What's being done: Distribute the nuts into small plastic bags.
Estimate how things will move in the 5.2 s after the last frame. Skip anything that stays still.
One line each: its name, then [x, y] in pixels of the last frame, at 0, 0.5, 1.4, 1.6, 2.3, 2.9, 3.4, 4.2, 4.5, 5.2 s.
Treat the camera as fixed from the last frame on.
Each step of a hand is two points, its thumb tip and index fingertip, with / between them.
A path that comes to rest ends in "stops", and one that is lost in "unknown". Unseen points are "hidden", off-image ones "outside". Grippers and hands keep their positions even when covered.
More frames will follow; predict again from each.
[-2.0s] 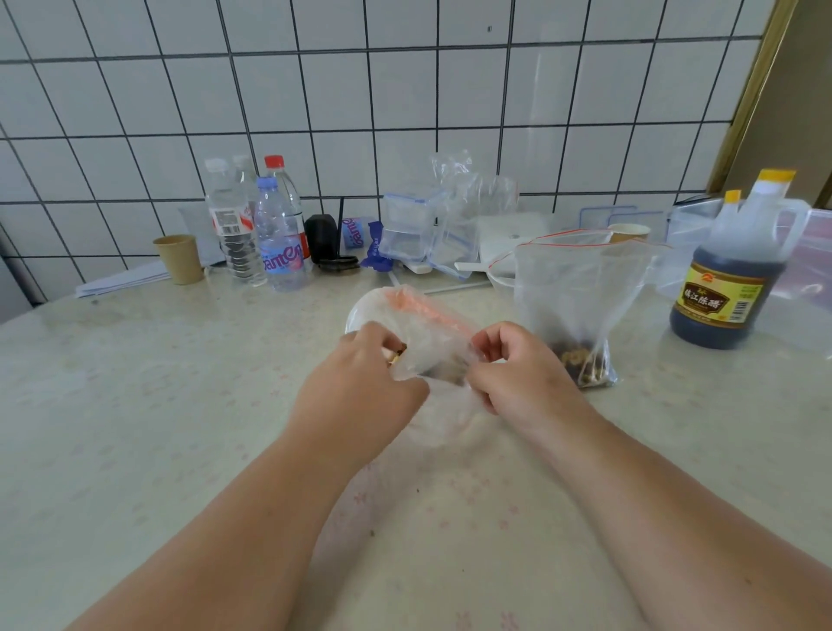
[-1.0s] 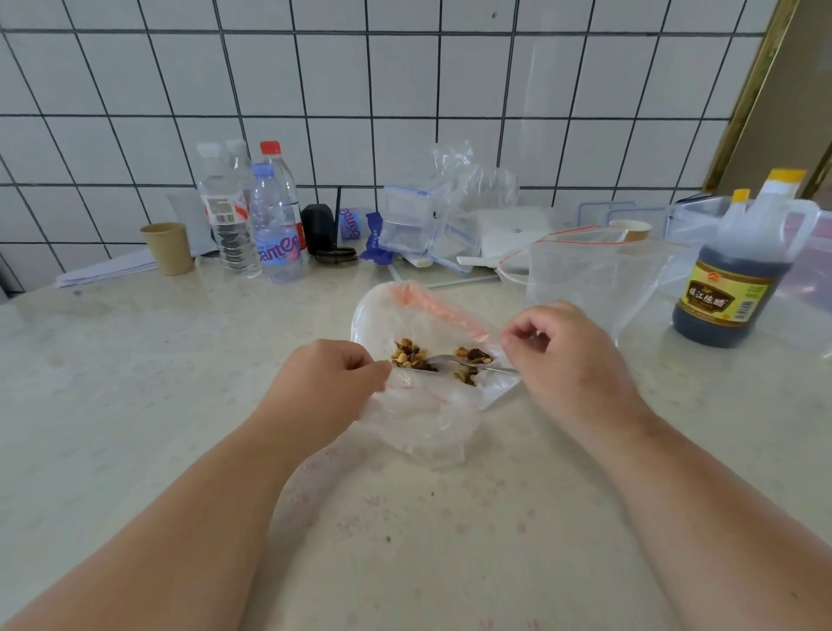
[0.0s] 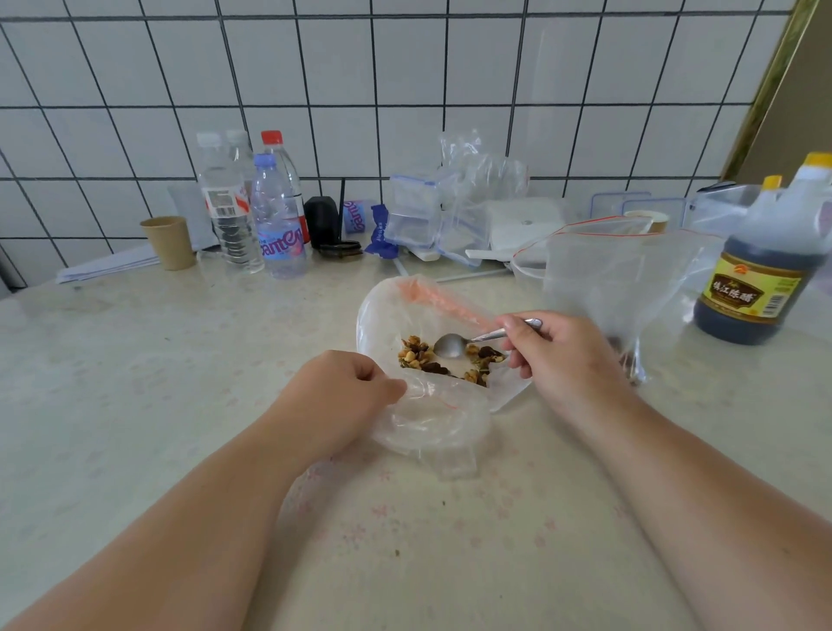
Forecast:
small metal spoon: [485, 337] [490, 350] [486, 344] [479, 362] [481, 337] [478, 363] [488, 350] [489, 335] [463, 336] [499, 337]
left hand: [399, 381]/[387, 401] [400, 379]/[385, 403] [395, 370]/[396, 395] [395, 364]/[391, 394] [393, 372]/[378, 403] [398, 376]/[387, 406] [388, 365]/[400, 394] [377, 338]/[360, 393] [373, 355]/[362, 380] [345, 314]/[362, 327]
right hand: [506, 316]/[495, 335] [518, 323]/[498, 335] [528, 318]/[514, 328] [514, 315]/[501, 336] [508, 320]/[487, 323] [507, 342]/[486, 353] [525, 323]/[512, 332] [523, 313]/[501, 317] [478, 332]/[461, 327] [526, 312]/[510, 324]

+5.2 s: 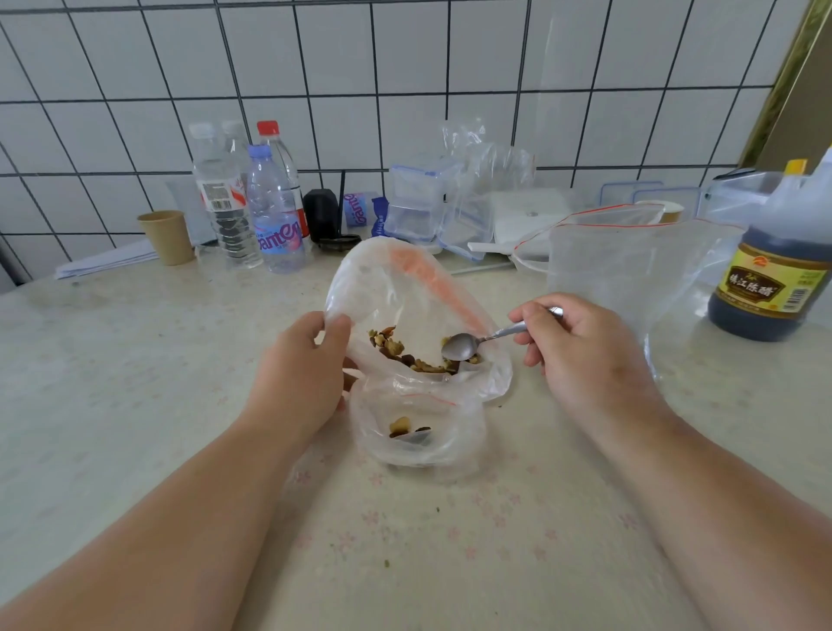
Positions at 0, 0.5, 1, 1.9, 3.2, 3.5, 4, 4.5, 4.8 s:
large translucent nut bag with orange strip: [410, 320] [413, 318] [412, 320] [411, 321] [421, 307] [429, 309] [435, 305] [440, 317] [445, 321]
small metal spoon: [497, 334] [478, 348] [485, 346] [468, 366] [493, 347] [481, 360] [490, 346] [486, 336] [490, 329]
left hand: [340, 310]/[358, 323] [372, 358]/[374, 321] [367, 358]/[383, 352] [389, 359]/[388, 371] [350, 315]/[361, 308] [407, 333]/[394, 365] [369, 328]/[364, 315] [406, 356]/[380, 371] [385, 355]/[390, 337]
right hand: [529, 307]/[511, 320] [513, 323]/[490, 337] [527, 334]/[511, 335] [508, 318]/[494, 340] [524, 311]/[510, 336] [504, 334]/[494, 356] [519, 316]/[504, 340] [510, 316]/[493, 318] [519, 314]/[497, 319]

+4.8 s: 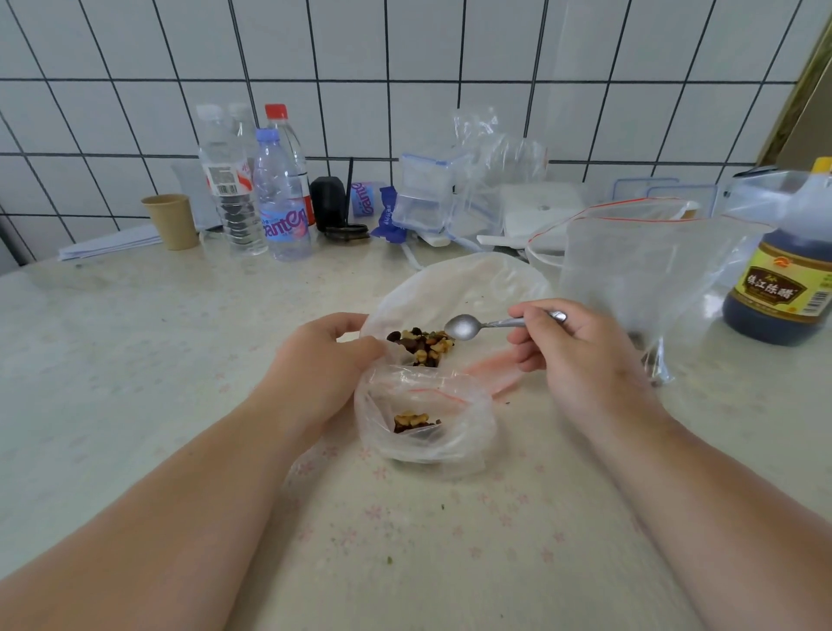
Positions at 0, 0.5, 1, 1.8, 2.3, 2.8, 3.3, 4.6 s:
small metal spoon: [501, 324] [501, 334] [503, 330] [486, 342] [496, 332] [490, 356] [518, 326] [487, 342]
left hand: [392, 347]/[397, 329] [385, 339]/[397, 322] [381, 334]/[396, 318] [383, 324]/[405, 316] [375, 325]/[398, 327] [388, 347]/[392, 368] [381, 323]/[400, 321] [382, 322]/[404, 331]
right hand: [531, 309]/[508, 313] [537, 322]/[512, 324] [530, 313]/[508, 319] [515, 335]/[494, 336] [545, 321]/[524, 322] [531, 304]/[509, 335] [549, 308]/[527, 315] [527, 332]/[505, 332]

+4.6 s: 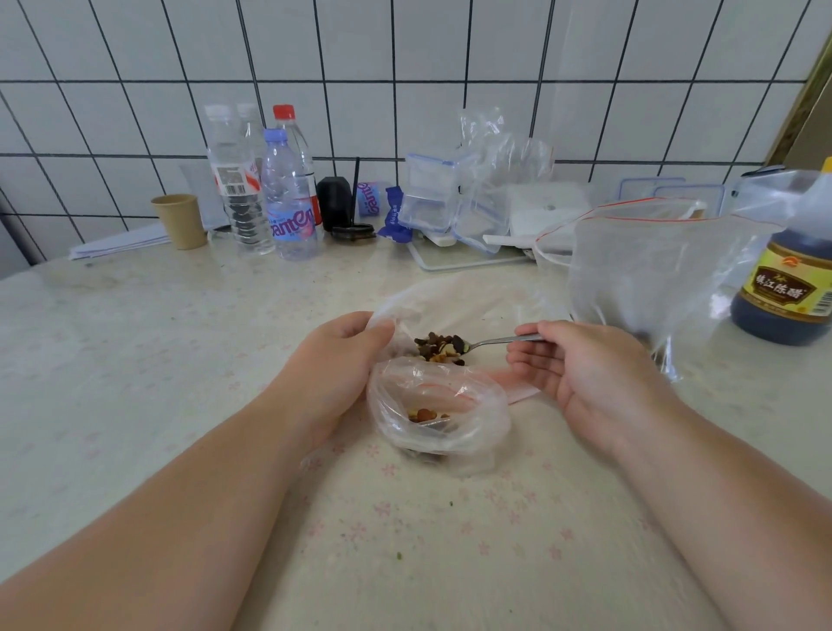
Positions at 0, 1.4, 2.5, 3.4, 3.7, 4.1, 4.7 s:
small metal spoon: [494, 341] [504, 338] [498, 338] [507, 323] [475, 359] [525, 330] [502, 336]
left hand: [390, 321]/[412, 330] [391, 316]/[412, 313] [381, 313]/[398, 319] [380, 315]/[397, 341] [402, 320]/[401, 344] [385, 336]/[398, 322] [384, 337]/[409, 323]
right hand: [534, 331]/[513, 332] [539, 324]/[516, 327] [537, 328]/[519, 331] [541, 299]/[518, 314] [495, 347]/[467, 352] [557, 309]/[535, 317] [525, 326]/[503, 327]

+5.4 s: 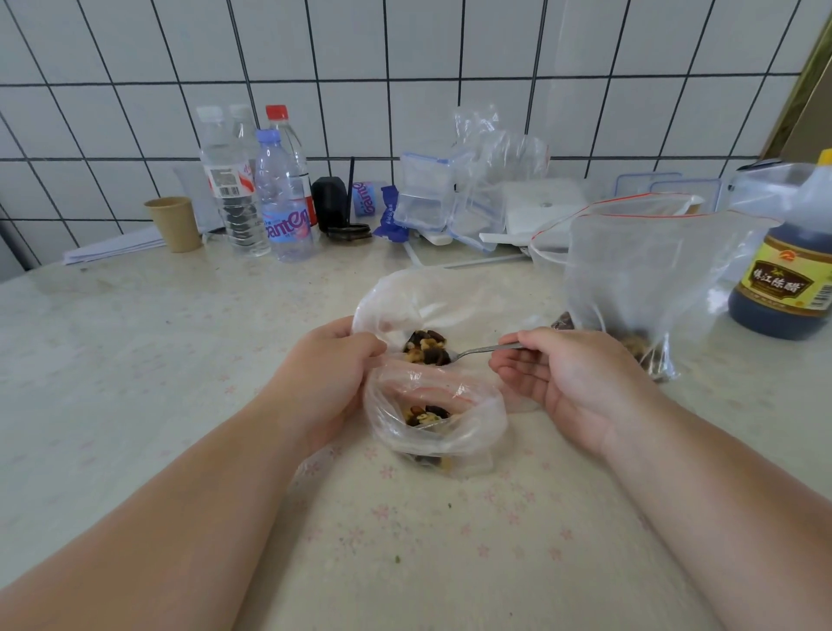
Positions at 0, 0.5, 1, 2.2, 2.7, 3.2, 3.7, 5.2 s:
small metal spoon: [484, 349] [498, 340] [505, 333] [492, 340] [481, 350] [494, 339] [495, 355] [504, 342]
left hand: [379, 356]/[406, 344] [374, 354]/[395, 349] [394, 340]/[405, 347] [369, 337]/[386, 329] [370, 341]/[387, 333] [370, 341]/[386, 338] [379, 345]/[388, 341] [378, 345]/[380, 349]
right hand: [513, 342]/[499, 343] [539, 320]/[518, 330] [547, 287]/[526, 313] [523, 329]/[499, 330] [509, 344]/[492, 343] [532, 332]/[514, 335] [530, 319]/[513, 342] [536, 325]/[512, 332]

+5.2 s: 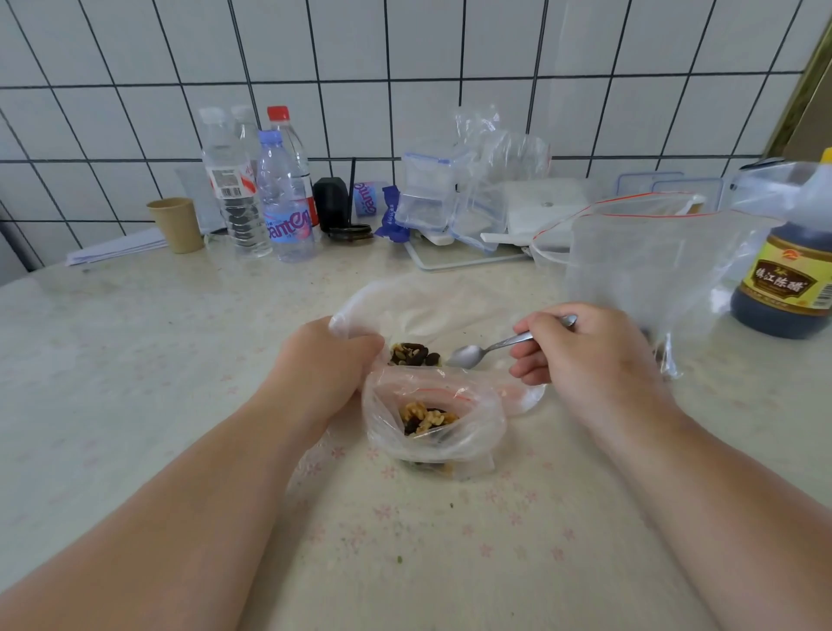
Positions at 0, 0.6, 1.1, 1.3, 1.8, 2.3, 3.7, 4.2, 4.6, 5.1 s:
small metal spoon: [506, 342] [479, 350] [492, 338] [498, 341] [505, 337] [483, 352] [485, 326] [475, 326] [517, 331] [497, 351]
left hand: [379, 345]/[382, 349] [386, 339]/[399, 350] [383, 338]/[389, 344] [385, 337]/[378, 336] [383, 333]/[383, 333] [400, 335]/[413, 325] [378, 340]/[394, 316] [377, 321]/[407, 309] [368, 322]/[394, 314] [375, 330]/[400, 322]
right hand: [537, 325]/[514, 332] [504, 338]/[487, 345] [533, 321]/[514, 331] [537, 311]/[520, 329] [545, 316]/[525, 327] [513, 341]/[492, 344] [518, 304]/[495, 317] [499, 327]/[474, 324] [542, 307]/[525, 323] [531, 338]/[509, 345]

